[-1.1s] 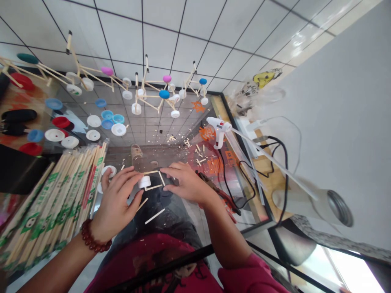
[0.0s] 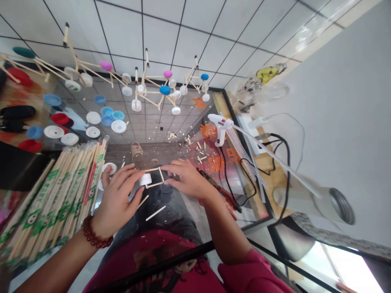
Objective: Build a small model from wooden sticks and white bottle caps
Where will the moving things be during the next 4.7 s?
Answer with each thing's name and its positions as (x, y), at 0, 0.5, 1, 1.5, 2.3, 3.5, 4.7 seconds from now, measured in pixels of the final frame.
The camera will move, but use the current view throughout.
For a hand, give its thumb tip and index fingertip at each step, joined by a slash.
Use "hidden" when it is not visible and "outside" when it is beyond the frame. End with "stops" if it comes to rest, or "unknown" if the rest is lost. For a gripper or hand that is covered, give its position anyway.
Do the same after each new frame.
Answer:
left hand: (139, 185)/(147, 175) (139, 185)/(147, 174) (138, 185)/(147, 174) (139, 185)/(146, 175) (140, 184)/(146, 175) (136, 187)/(145, 174) (128, 190)/(137, 174)
right hand: (165, 181)/(159, 172) (162, 185)/(158, 168) (165, 178)/(158, 169) (163, 180)/(158, 168) (162, 180)/(157, 170) (165, 175)/(159, 166) (168, 177)/(168, 177)

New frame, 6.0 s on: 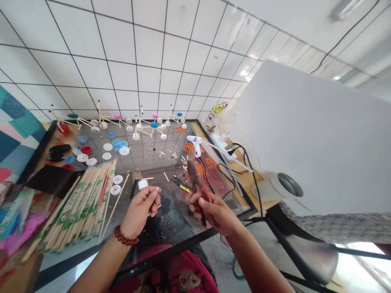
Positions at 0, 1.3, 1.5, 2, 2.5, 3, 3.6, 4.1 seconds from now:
short wooden stick: (158, 191) (155, 204) (156, 201) (153, 196) hidden hidden hidden hidden
red-handled pliers: (197, 186) (177, 208) (176, 208) (173, 200) (169, 203) (173, 199) (171, 197) (164, 190)
left hand: (162, 191)/(161, 192) (162, 198)/(161, 202) (162, 197)/(159, 204) (162, 197)/(156, 206) (162, 209)/(161, 198) (159, 204)/(158, 218) (158, 198)/(163, 205) (155, 190)/(156, 198)
right hand: (197, 200)/(191, 203) (175, 224)/(167, 217) (173, 223)/(167, 218) (180, 211)/(176, 207) (177, 210)/(170, 193) (179, 207)/(175, 196) (176, 204)/(173, 195) (171, 195)/(171, 189)

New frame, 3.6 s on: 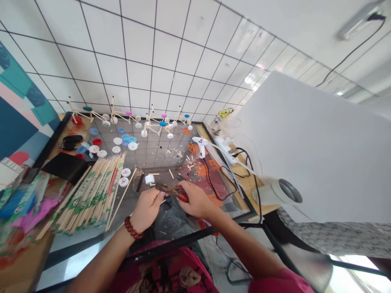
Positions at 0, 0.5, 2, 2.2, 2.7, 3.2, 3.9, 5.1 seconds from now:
red-handled pliers: (176, 192) (170, 186) (200, 179) stops
left hand: (165, 191)/(169, 198) (163, 183)/(162, 192) (166, 190)/(168, 186) (166, 192)/(170, 189) (158, 197)/(171, 189) (160, 197)/(172, 190) (160, 189)/(166, 185) (161, 186)/(166, 185)
right hand: (180, 199)/(177, 191) (175, 191)/(175, 185) (203, 187)/(205, 178) (199, 186)/(203, 177) (172, 193)/(172, 202) (168, 193)/(171, 202) (169, 186)/(166, 188) (162, 187)/(158, 188)

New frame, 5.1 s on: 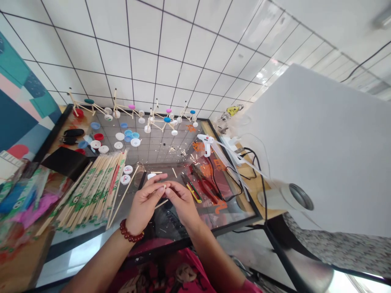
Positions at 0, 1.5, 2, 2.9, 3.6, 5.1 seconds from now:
short wooden stick: (166, 186) (172, 189) (174, 191) (171, 193) (169, 189) (168, 180)
left hand: (164, 187)/(169, 185) (174, 202)/(172, 207) (176, 194)/(176, 201) (172, 194)/(173, 202) (167, 188)/(166, 186) (152, 185)/(157, 169)
right hand: (165, 188)/(160, 188) (172, 187)/(171, 194) (179, 189)/(176, 194) (178, 191)/(173, 197) (172, 193)/(168, 195) (171, 181)/(164, 177)

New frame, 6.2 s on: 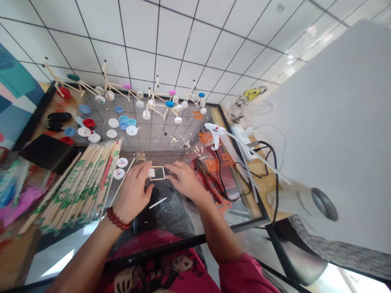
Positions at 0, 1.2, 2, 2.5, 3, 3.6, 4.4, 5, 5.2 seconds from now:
short wooden stick: (164, 173) hidden (159, 190) (156, 189) (172, 201) (160, 188) (162, 191) (162, 193) (162, 194)
red-handled pliers: (208, 177) (208, 177) (209, 176) (217, 177) (183, 186) (180, 200) (181, 204) (181, 206) (181, 207)
left hand: (149, 182)/(154, 163) (155, 185)/(163, 175) (163, 189)/(160, 189) (164, 191)/(159, 188) (174, 203)/(170, 205) (164, 189)/(160, 186) (166, 190)/(160, 189) (167, 191)/(161, 191) (168, 192)/(162, 193)
right hand: (168, 176)/(162, 169) (167, 179)/(165, 177) (211, 187)/(216, 183) (220, 198)/(215, 204) (174, 203)/(171, 205) (188, 236)/(178, 220) (187, 235)/(176, 220) stops

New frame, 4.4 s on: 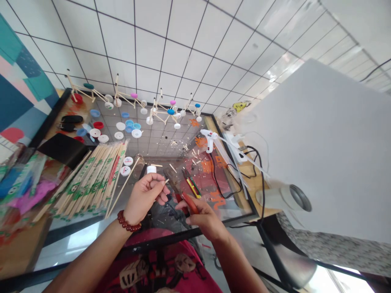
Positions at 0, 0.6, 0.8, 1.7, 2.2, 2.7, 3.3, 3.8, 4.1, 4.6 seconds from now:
left hand: (170, 181)/(164, 182) (171, 181)/(165, 184) (172, 182)/(166, 185) (172, 183)/(166, 185) (172, 182)/(165, 184) (170, 181)/(168, 186) (173, 187)/(166, 203) (172, 187)/(168, 199) (173, 190)/(169, 206) (175, 185)/(171, 194)
right hand: (188, 222)/(178, 210) (187, 221)/(177, 211) (189, 223)/(178, 212) (190, 226)/(178, 214) (192, 222)/(182, 216) (180, 213)/(175, 198) (186, 214)/(180, 202) (185, 207)/(181, 200) (183, 207)/(187, 206) (182, 198)/(185, 194)

